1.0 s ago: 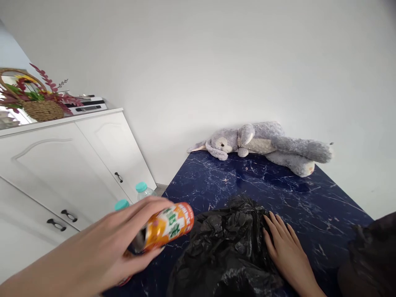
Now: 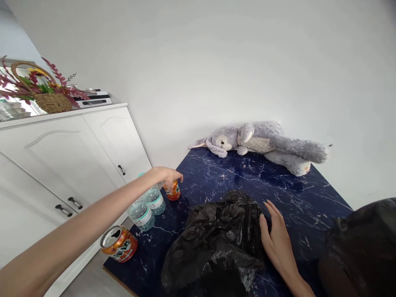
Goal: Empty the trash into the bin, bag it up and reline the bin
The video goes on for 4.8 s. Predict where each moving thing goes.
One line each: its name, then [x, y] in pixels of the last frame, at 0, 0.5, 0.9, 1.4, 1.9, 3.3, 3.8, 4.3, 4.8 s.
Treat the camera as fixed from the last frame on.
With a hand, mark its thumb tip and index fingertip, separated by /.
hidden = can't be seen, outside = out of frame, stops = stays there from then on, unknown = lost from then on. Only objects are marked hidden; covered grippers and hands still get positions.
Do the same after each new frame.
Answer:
black plastic bag: [215, 246] [217, 250] [219, 247] [241, 244] [233, 253] [213, 252] [221, 251] [229, 250] [235, 247]
left hand: [170, 196]/[183, 182] [218, 230]/[220, 216] outside/[227, 244] [200, 274]/[212, 228] [211, 263]/[230, 241] unknown
right hand: [261, 217]/[264, 203] [243, 227]/[238, 215] [241, 225]/[244, 217] [281, 222]/[286, 226] [255, 208]/[256, 204] [252, 243]/[253, 220] unknown

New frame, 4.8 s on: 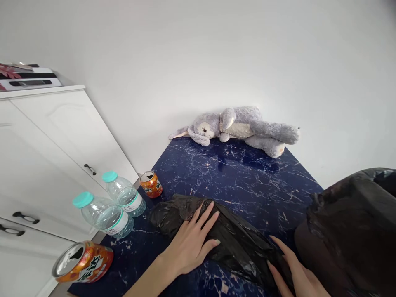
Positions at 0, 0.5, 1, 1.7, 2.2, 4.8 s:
black plastic bag: [222, 237] [218, 233] [213, 229] [206, 224] [209, 226] [246, 235]
left hand: [215, 240]/[221, 212] [217, 227]/[218, 203] [190, 212]/[191, 196] [232, 233]/[236, 209] [185, 205]/[188, 190] [237, 280]/[251, 280]
right hand: [271, 267]/[266, 237] [239, 257]/[238, 227] [243, 248]/[240, 221] [240, 242]/[236, 218] [239, 243]/[235, 219] [249, 269]/[248, 240]

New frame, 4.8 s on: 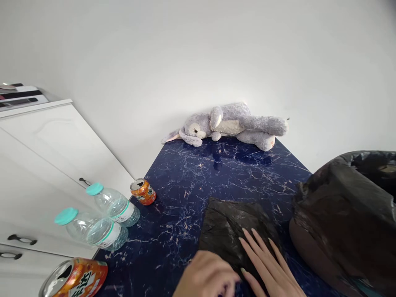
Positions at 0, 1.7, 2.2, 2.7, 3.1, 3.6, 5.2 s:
black plastic bag: [238, 235] [239, 240] [242, 244] [249, 236] [254, 194] [256, 193] hidden
trash bin with black liner: [348, 224] [348, 224] [348, 224] [348, 224] [348, 224] [348, 224] [319, 228]
left hand: [230, 283]/[244, 281] [276, 296]/[274, 289] [210, 220]/[216, 229] [200, 207]/[205, 212] [200, 209]/[205, 214] [205, 215]/[209, 221] [206, 218]/[210, 222]
right hand: [244, 269]/[239, 240] [251, 262]/[238, 236] [242, 262]/[230, 234] [213, 279]/[217, 244] [226, 196]/[239, 186] [231, 212]/[239, 196] [324, 252]/[331, 246]

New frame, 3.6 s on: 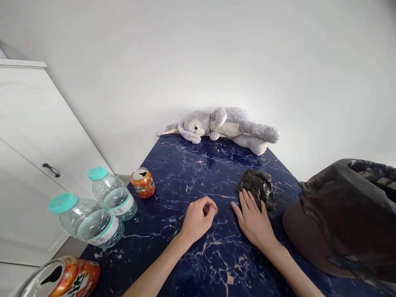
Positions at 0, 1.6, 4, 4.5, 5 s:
clear water bottle with teal cap: [114, 195] [114, 195] [120, 201] [179, 177] [253, 147]
trash bin with black liner: [345, 220] [324, 213] [246, 181] stops
left hand: [215, 207]/[218, 214] [215, 210]/[219, 215] [196, 189]/[203, 191] [195, 190]/[198, 189] [187, 187]/[197, 190]
right hand: [234, 206]/[239, 193] [351, 227]/[352, 223] [115, 183]/[105, 175] unknown

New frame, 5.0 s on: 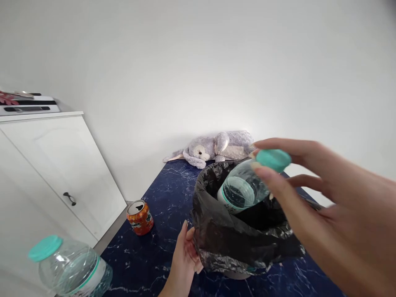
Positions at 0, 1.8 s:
left hand: [186, 225]/[200, 227] [191, 227]/[194, 235]
right hand: [267, 175]/[256, 149] outside

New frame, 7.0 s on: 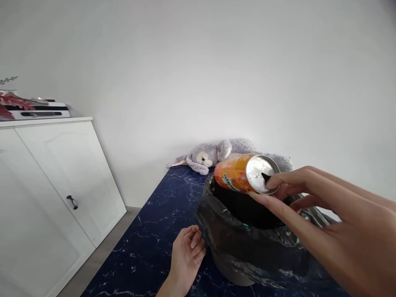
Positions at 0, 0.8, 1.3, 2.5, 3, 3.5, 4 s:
orange soda can: [175, 219] [239, 206] [244, 210] [244, 210] [244, 210] hidden hidden
orange soda can: outside outside outside [119, 243] [237, 179] [247, 191] [237, 202]
left hand: [195, 226]/[192, 235] [196, 227]/[195, 234] [197, 233]/[198, 240] unknown

